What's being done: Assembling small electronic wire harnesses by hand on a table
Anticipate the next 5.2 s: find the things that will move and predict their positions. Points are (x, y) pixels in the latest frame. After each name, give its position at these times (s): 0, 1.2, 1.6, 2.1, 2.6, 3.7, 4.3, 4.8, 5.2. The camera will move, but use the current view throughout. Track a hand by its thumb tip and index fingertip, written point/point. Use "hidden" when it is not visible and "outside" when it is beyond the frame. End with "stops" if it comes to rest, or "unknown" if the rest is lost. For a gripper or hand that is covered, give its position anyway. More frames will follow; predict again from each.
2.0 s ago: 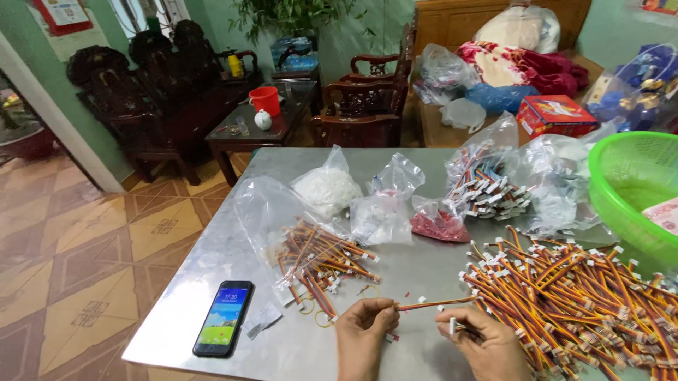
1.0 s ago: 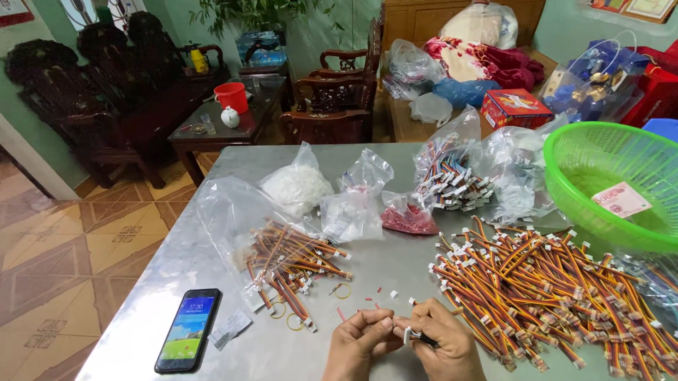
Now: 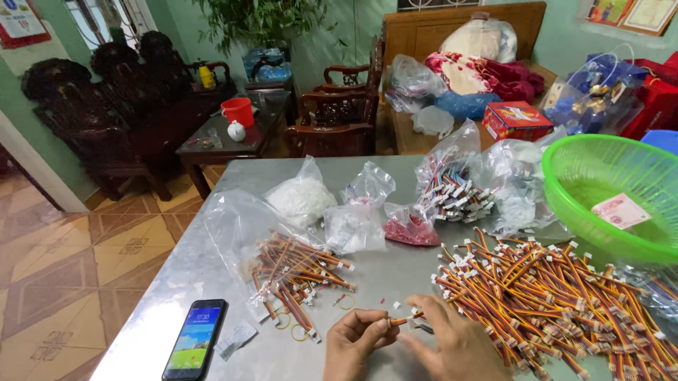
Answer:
black tool with white connector tip: (420, 325) (412, 338) (421, 334) (422, 333) (432, 330) (424, 347) (420, 329) (405, 328) (399, 315)
orange-red wire harness: hidden hidden hidden hidden (367, 272) (408, 333) (404, 329) (404, 329) (435, 285)
left hand: (385, 322)/(384, 319) (328, 285)/(336, 270) (339, 283)/(350, 266) (350, 255)/(352, 256) (345, 312)/(348, 300) (397, 332)/(398, 326) (391, 330)/(391, 324) (397, 333)/(397, 329) (347, 299)/(354, 271)
right hand: (404, 336)/(410, 302) (412, 334)/(416, 332) (423, 338)/(411, 326) (423, 338)/(407, 333) (418, 329)/(409, 321) (423, 343)/(401, 328) (414, 339)/(413, 328) (407, 335)/(420, 341) (446, 303)/(445, 296)

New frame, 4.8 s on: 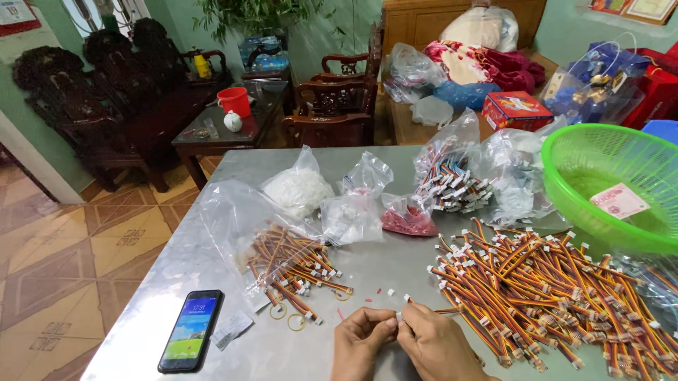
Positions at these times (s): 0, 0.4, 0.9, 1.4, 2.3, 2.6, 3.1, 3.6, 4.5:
black tool with white connector tip: (402, 317) (396, 304) (389, 289) (391, 294) (424, 331) (425, 328) (412, 317) (421, 306) (372, 299)
orange-red wire harness: (400, 319) (432, 275) hidden hidden hidden hidden hidden hidden hidden
orange-red wire harness: hidden hidden hidden (326, 244) (406, 311) (410, 315) (409, 318) (409, 305) hidden
left hand: (394, 323)/(393, 319) (344, 289)/(350, 260) (312, 264)/(317, 258) (306, 246)/(310, 241) (394, 312)/(395, 304) (399, 315)/(404, 309) (401, 316)/(401, 311) (397, 303)/(396, 299) (325, 274)/(333, 266)
right hand: (403, 324)/(416, 330) (443, 293)/(442, 286) (392, 294)/(380, 296) (396, 297)/(394, 291) (425, 322)/(404, 308) (429, 325)/(403, 310) (416, 315)/(428, 325) (417, 315)/(426, 307) (377, 305)/(373, 300)

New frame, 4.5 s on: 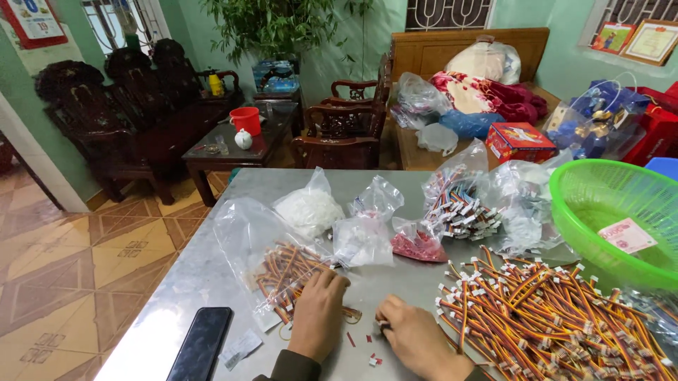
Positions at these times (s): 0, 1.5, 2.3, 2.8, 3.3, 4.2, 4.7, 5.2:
black tool with white connector tip: (382, 324) (444, 359) (434, 361) (442, 348) (441, 348) (423, 345) (439, 337) (446, 322)
orange-red wire harness: hidden (438, 323) (418, 346) (422, 344) (421, 345) (417, 346) (423, 328) (438, 305)
left hand: (337, 296)/(346, 289) (392, 337)/(392, 328) (408, 348)/(408, 343) (406, 344)/(405, 340) (408, 345)/(408, 342) (411, 346)/(408, 344) (403, 334)/(401, 331) (323, 342)/(330, 341)
right hand: (387, 330)/(383, 325) (435, 342)/(428, 334) (434, 358)/(412, 343) (418, 349)/(416, 340) (417, 350)/(416, 342) (425, 349)/(437, 358) (424, 354)/(432, 308) (447, 328)/(434, 317)

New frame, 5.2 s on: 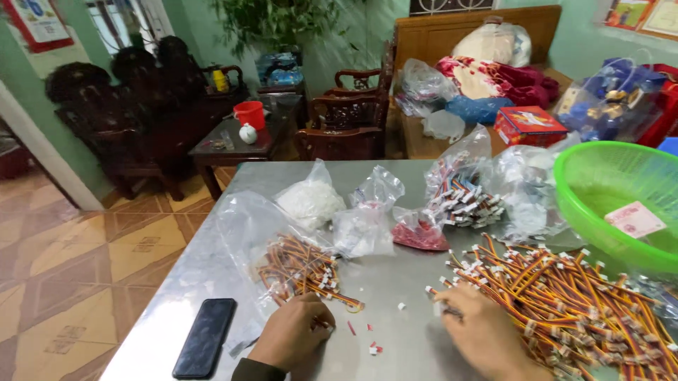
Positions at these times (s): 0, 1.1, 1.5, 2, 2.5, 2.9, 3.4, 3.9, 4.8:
black tool with white connector tip: (446, 310) (398, 319) (416, 328) (434, 326) (433, 337) (426, 342) (429, 325) (414, 330) (382, 329)
orange-red wire harness: hidden (358, 259) (390, 264) (405, 298) (417, 323) (414, 327) (411, 323) (410, 331) hidden
left hand: (324, 330)/(332, 329) (344, 282)/(346, 280) (361, 295)/(359, 289) (369, 305)/(370, 296) (396, 323)/(396, 315) (400, 326)/(401, 319) (398, 325)/(397, 319) (407, 330)/(406, 325) (342, 294)/(344, 293)
right hand: (447, 315)/(434, 305) (403, 326)/(391, 322) (407, 334)/(403, 332) (431, 319)/(419, 317) (426, 325)/(422, 312) (423, 334)/(410, 323) (421, 337)/(421, 324) (417, 332)/(427, 341) (376, 339)/(368, 330)

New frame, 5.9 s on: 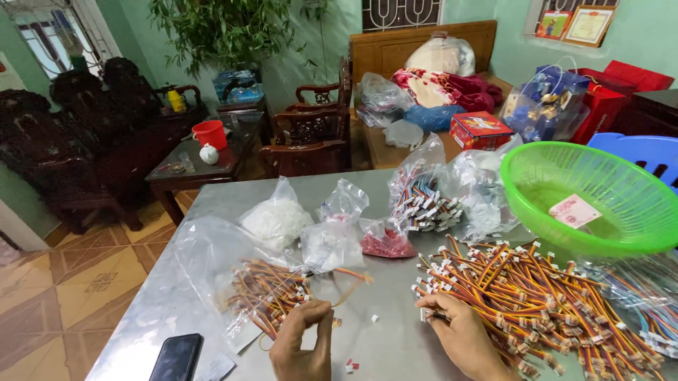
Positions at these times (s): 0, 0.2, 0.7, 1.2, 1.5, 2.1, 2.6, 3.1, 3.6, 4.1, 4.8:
black tool with white connector tip: (432, 314) (425, 325) (411, 332) (390, 294) (372, 299) (371, 282) (391, 277) (410, 356) (405, 358) (398, 345) (395, 342)
orange-red wire harness: (347, 294) (358, 305) (351, 312) (354, 314) (354, 319) (378, 317) (351, 319) (383, 336) (389, 349) (384, 344) (384, 331)
left hand: (330, 310)/(330, 310) (327, 311)/(323, 303) (327, 311)/(332, 304) (329, 315)/(339, 310) (334, 318)/(343, 312) (370, 334)/(385, 336) (311, 311)/(313, 303) (365, 339)/(365, 333) (379, 347)/(379, 340) (375, 345)/(375, 337) (367, 338)/(368, 331)
right hand: (429, 315)/(416, 306) (425, 329)/(408, 313) (414, 336)/(395, 324) (395, 298)/(379, 295) (370, 305)/(370, 307) (357, 286)/(370, 297) (387, 282)/(379, 271) (401, 341)/(393, 337) (409, 354)/(382, 345) (384, 358)/(380, 337) (379, 354)/(389, 324)

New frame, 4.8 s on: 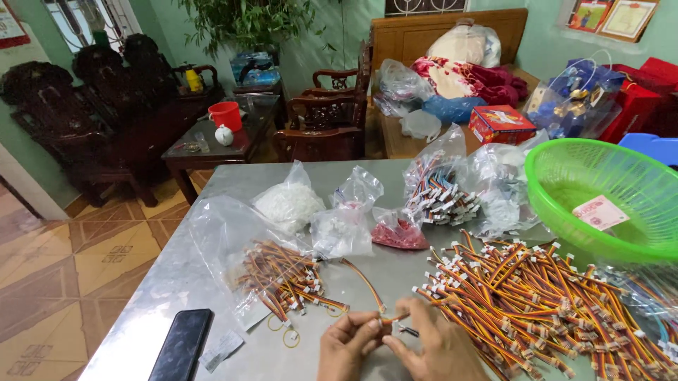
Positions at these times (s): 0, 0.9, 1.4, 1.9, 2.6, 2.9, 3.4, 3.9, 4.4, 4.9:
black tool with white connector tip: (405, 330) (400, 294) (406, 303) (368, 329) (382, 345) (407, 331) (403, 340) (403, 341) (404, 327) (393, 326)
orange-red wire harness: (366, 279) (350, 288) (336, 296) (330, 294) (326, 287) (371, 287) (385, 320) (378, 324) (379, 322) (416, 316)
left hand: (376, 324)/(377, 317) (332, 295)/(330, 282) (327, 291)/(332, 294) (331, 300)/(331, 287) (329, 297)/(330, 293) (349, 307)/(347, 299) (377, 325)/(375, 318) (379, 328)/(377, 321) (377, 327)/(375, 321) (385, 331)/(384, 325)
right hand: (388, 341)/(399, 312) (391, 303)/(402, 304) (385, 316)/(397, 280) (374, 337)/(365, 337) (395, 348)/(374, 332) (413, 333)/(391, 320) (398, 325)/(388, 319) (398, 332)/(386, 327) (397, 325)/(410, 338) (395, 331)/(409, 341)

